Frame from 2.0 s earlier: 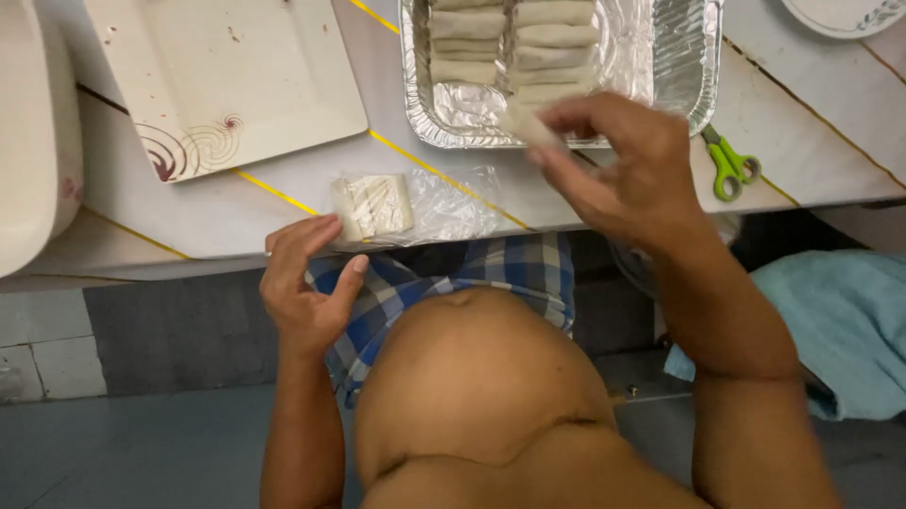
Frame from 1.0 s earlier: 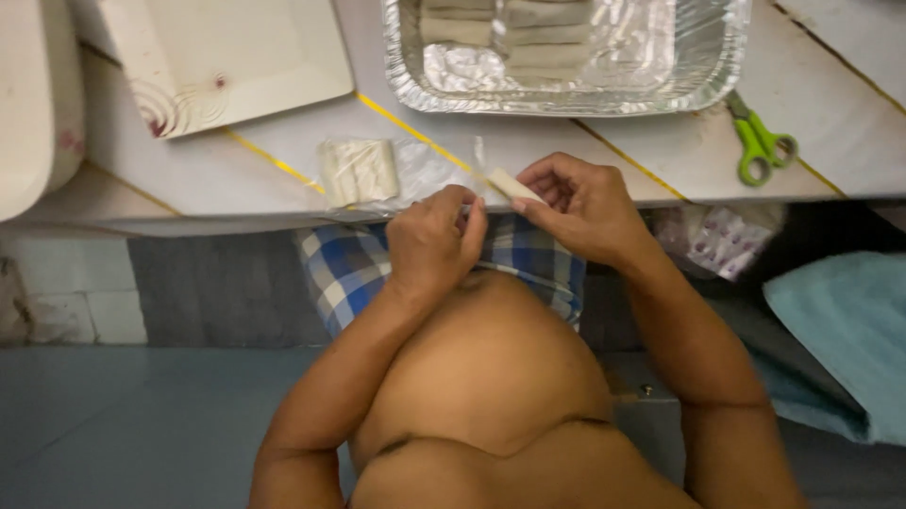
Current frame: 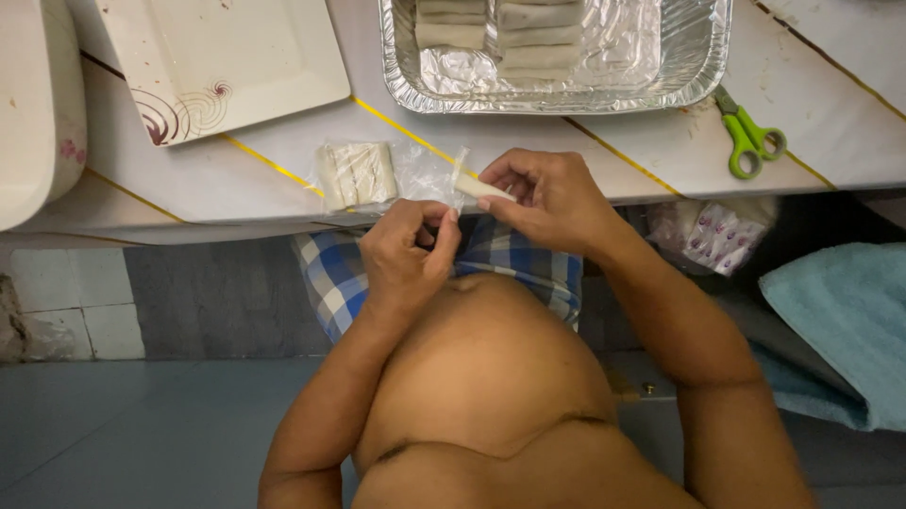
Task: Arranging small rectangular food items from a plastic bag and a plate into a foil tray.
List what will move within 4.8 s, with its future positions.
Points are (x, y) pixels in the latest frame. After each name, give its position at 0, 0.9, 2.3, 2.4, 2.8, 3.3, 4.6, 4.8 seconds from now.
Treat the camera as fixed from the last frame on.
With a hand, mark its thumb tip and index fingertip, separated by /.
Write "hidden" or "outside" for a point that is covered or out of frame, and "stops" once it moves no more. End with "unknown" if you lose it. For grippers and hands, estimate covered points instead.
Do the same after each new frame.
white spring roll: (483, 189) (448, 182) (452, 186) (454, 173) (453, 177) (438, 194) (450, 184) (446, 183)
left hand: (452, 212)/(447, 216) (464, 216)/(462, 219) (475, 231)/(470, 234) (475, 232)/(470, 235) (465, 220)/(430, 203) (458, 222)/(453, 227) (470, 228)/(470, 231) (468, 234)/(466, 237)
right hand: (485, 205)/(486, 183) (459, 196)/(452, 173) (464, 199)/(464, 167) (463, 192)/(462, 152) (459, 195)/(459, 166) (465, 211)/(449, 174) (470, 209)/(472, 171) (462, 203)/(468, 178)

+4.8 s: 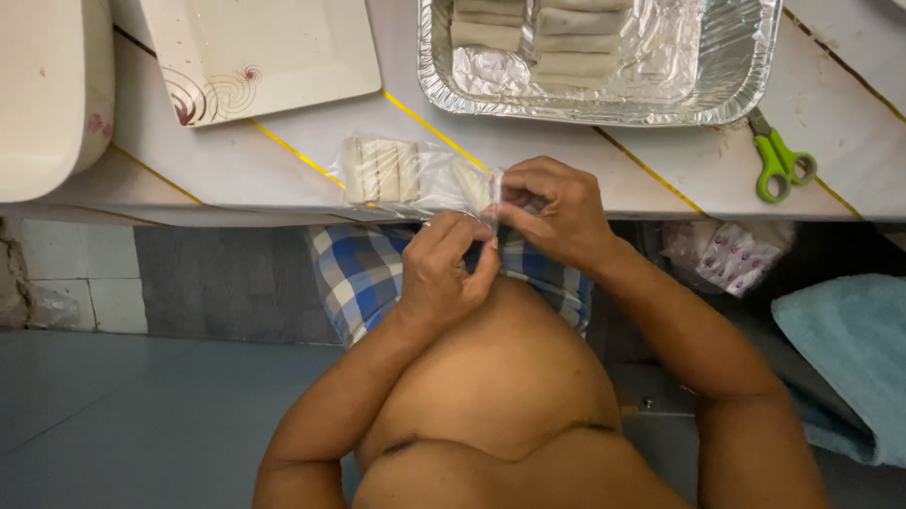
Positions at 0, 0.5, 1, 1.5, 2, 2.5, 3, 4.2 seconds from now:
clear plastic bag of spring rolls: (415, 174) (412, 176) (407, 178) (407, 181) (407, 187) (405, 188) (417, 181) (406, 208)
white spring roll: (473, 185) (458, 183) (457, 188) (452, 197) (442, 207) (427, 198) (450, 188) (410, 194)
left hand: (492, 239)/(490, 242) (497, 246)/(491, 248) (476, 228)/(473, 222) (499, 239)/(499, 236) (503, 255)/(506, 250) (496, 258)/(499, 255) (474, 251)/(438, 201) (397, 235)/(408, 178)
right hand: (487, 207)/(495, 182) (471, 207)/(486, 199) (475, 215)/(485, 212) (470, 212)/(475, 191) (463, 229)/(468, 215) (445, 215)/(458, 202) (478, 182)/(463, 170) (455, 139)/(399, 153)

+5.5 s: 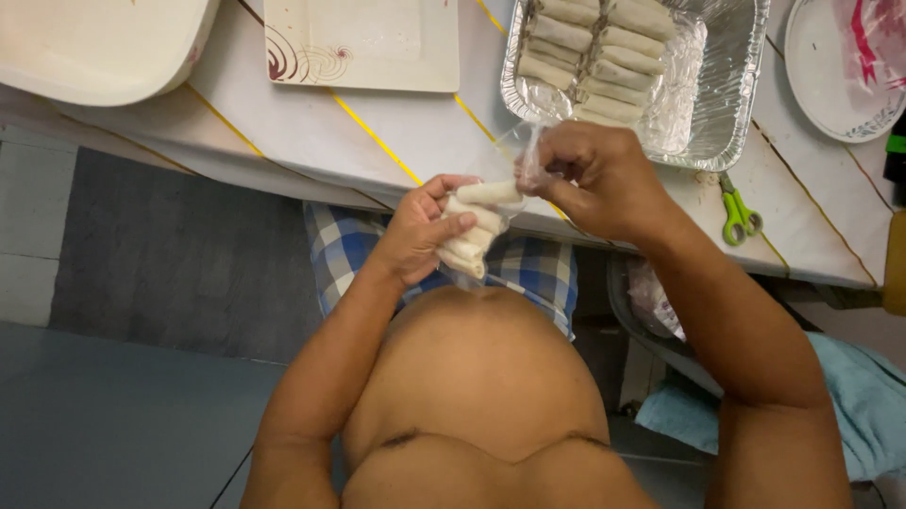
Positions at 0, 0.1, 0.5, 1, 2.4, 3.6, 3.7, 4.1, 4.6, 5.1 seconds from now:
clear plastic bag of spring rolls: (488, 209) (487, 214) (482, 223) (497, 190) (473, 171) (467, 176) stops
white spring roll: (490, 192) (487, 201) (477, 209) (517, 172) (492, 174) (487, 178) (487, 179) (483, 185) stops
left hand: (478, 218)/(475, 183) (482, 224)/(479, 189) (492, 233)/(483, 184) (459, 214)/(450, 177) (529, 235)/(511, 212) (519, 237)/(514, 234) (521, 236)/(517, 233) (526, 248)/(523, 247) (524, 250)/(523, 250) (525, 256)/(519, 253)
right hand: (514, 180)/(529, 180) (515, 191)/(531, 191) (503, 203)/(517, 201) (549, 167)/(565, 171) (534, 233)/(516, 223) (514, 213)/(526, 200) (513, 213)/(530, 195) (490, 210)/(515, 180) (483, 204)/(507, 172) (473, 208)/(501, 151)

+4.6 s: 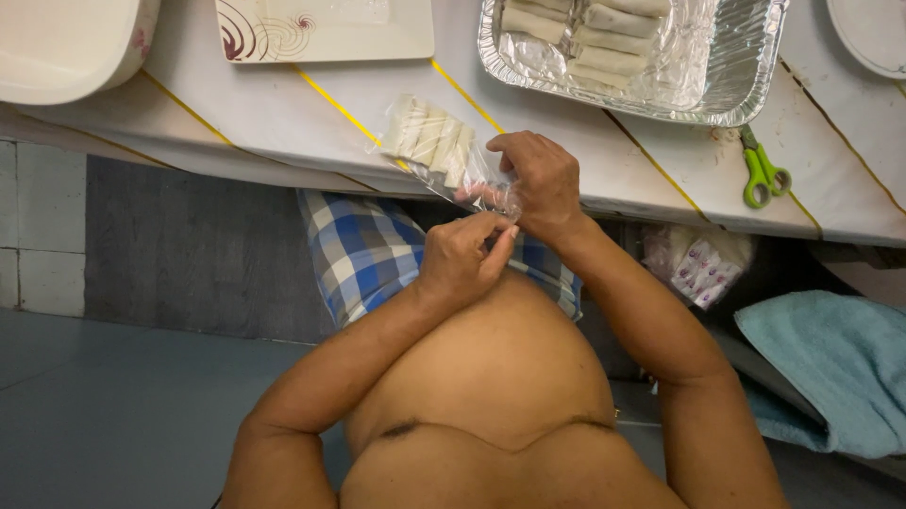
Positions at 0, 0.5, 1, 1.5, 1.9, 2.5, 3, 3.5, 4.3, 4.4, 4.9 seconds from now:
clear plastic bag of spring rolls: (447, 156) (446, 157) (458, 158) (476, 147) (476, 144) (468, 143) (459, 142) (447, 138) (433, 157) stops
white spring roll: (459, 157) (456, 159) (459, 158) (470, 148) (470, 143) (468, 142) (468, 141) (457, 136) (439, 157) stops
left hand: (512, 232)/(511, 232) (511, 239)/(505, 236) (426, 205)/(440, 97) (434, 187)/(443, 103) (443, 169)/(438, 96) (435, 171)/(430, 98) (433, 190)/(374, 121) (407, 172)/(399, 167) (416, 202)/(430, 159) (409, 195)/(428, 157) (392, 192)/(404, 132)
right hand: (466, 183)/(489, 147) (454, 189)/(480, 124) (472, 183)/(487, 128) (531, 136)/(530, 125) (571, 156)/(594, 151) (530, 169)/(526, 130) (497, 182)/(520, 108) (483, 128)/(469, 102) (481, 128)/(456, 93) (489, 121)/(469, 105) (501, 130)/(493, 134)

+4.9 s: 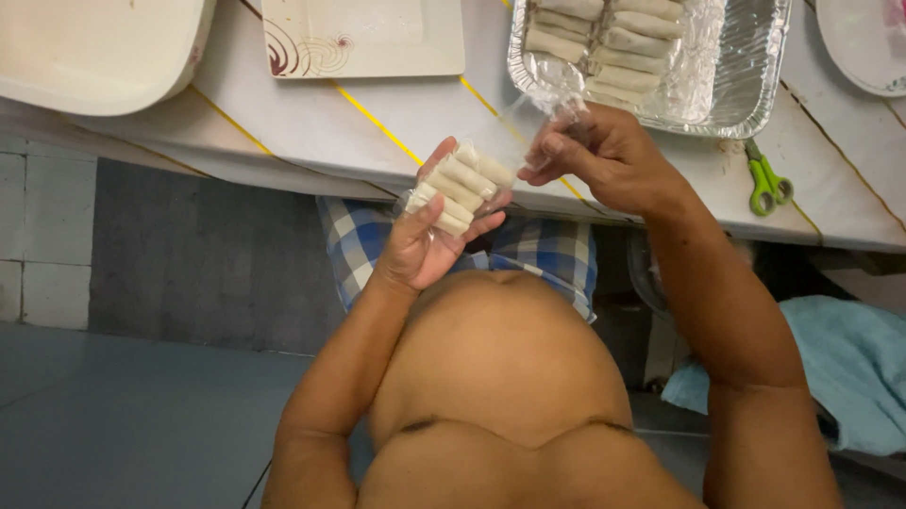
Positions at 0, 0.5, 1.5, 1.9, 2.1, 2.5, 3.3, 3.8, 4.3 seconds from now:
clear plastic bag of spring rolls: (484, 167) (492, 166) (486, 189) (490, 195) (490, 194) (501, 188) (504, 197) (507, 204) (494, 197)
white spring roll: (484, 164) (493, 165) (487, 179) (493, 185) (499, 186) (507, 179) (510, 193) (523, 198) (519, 190)
left hand: (439, 196)/(447, 141) (405, 174)/(476, 152) (408, 180)/(458, 159) (439, 183)/(468, 166) (445, 174)/(476, 167) (458, 160)/(477, 153) (454, 154)/(480, 152) (474, 167)/(493, 161) (467, 168)/(478, 156)
right hand: (546, 138)/(536, 143) (552, 132)/(539, 152) (547, 194)/(526, 195) (539, 202)/(523, 200) (534, 202)/(516, 188) (558, 202)/(538, 202) (553, 246)/(530, 196) (545, 265)/(521, 226) (537, 253)/(527, 218)

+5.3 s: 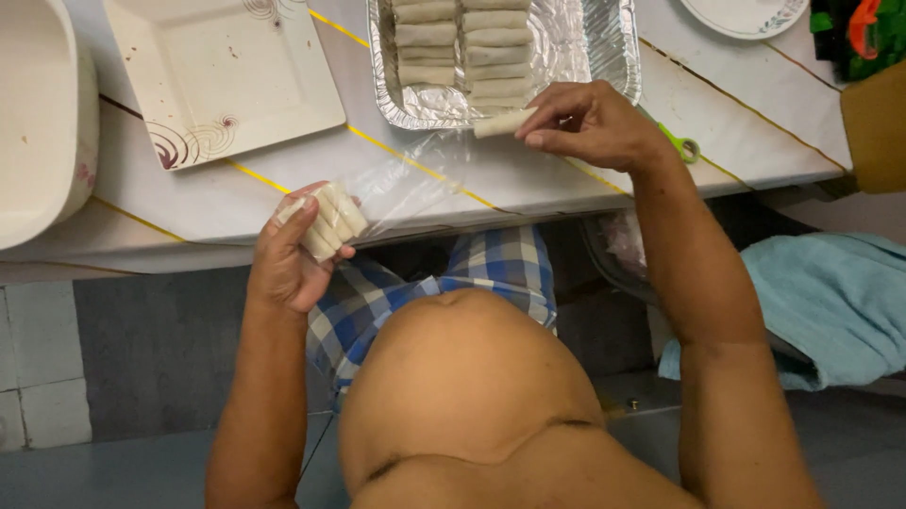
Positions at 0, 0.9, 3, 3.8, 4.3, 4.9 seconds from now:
clear plastic bag of spring rolls: (365, 199) (361, 199) (356, 178) stops
white spring roll: (504, 123) (490, 7) hidden hidden (491, 4) hidden
left hand: (317, 202)/(326, 187) (310, 196)/(324, 186) (320, 169)/(318, 155) (312, 191)/(284, 152) (322, 207)/(282, 168) (305, 196)/(280, 166)
right hand: (528, 143)/(520, 138) (529, 21)/(523, 11) outside unknown

